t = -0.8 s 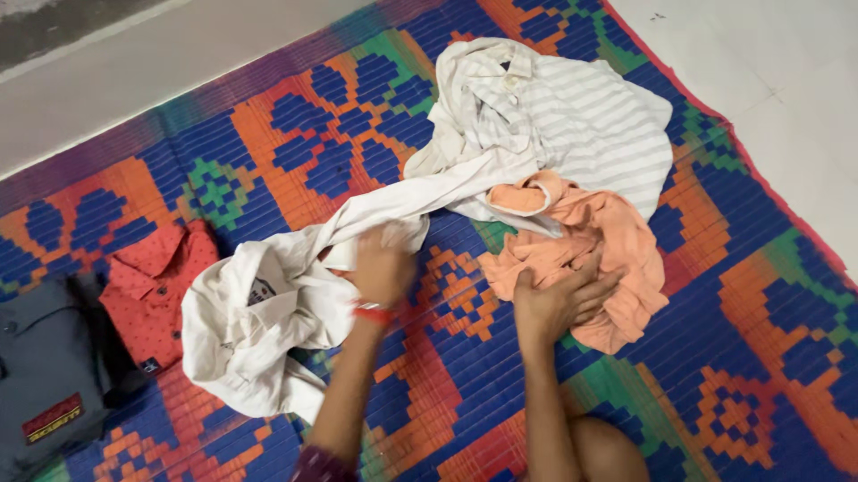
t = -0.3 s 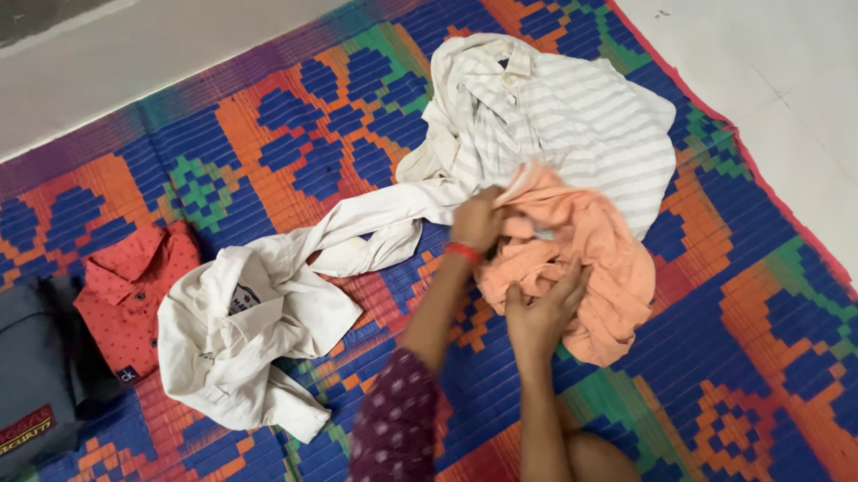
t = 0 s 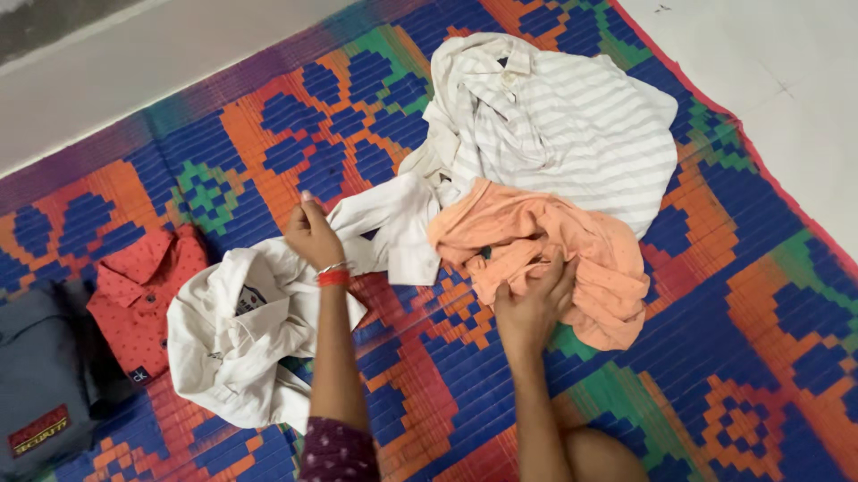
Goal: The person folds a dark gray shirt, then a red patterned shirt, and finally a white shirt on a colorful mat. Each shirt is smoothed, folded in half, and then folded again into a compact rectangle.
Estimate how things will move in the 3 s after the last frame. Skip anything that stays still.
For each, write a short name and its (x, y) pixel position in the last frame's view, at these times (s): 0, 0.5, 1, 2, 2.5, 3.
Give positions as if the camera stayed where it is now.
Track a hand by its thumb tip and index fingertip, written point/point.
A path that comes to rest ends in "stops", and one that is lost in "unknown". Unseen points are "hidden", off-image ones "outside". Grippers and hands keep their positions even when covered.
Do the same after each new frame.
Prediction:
plain white shirt: (252, 332) (245, 327) (250, 308) (261, 343) (261, 343) (251, 359)
peach garment: (552, 254) (551, 256) (552, 248) (749, 196) (639, 145) (639, 145)
white and gray striped shirt: (570, 123) (570, 123) (570, 123) (661, 133) (603, 39) (603, 39)
left hand: (306, 193)/(325, 215) (255, 258)/(257, 257) (228, 303)/(215, 294) (629, 207)/(651, 167) (381, 320)/(363, 291) (344, 353)/(312, 333)
right hand: (503, 284)/(560, 248) (497, 287)/(552, 251) (496, 280)/(547, 242) (611, 184)/(653, 174) (507, 311)/(503, 292) (527, 184)/(562, 167)

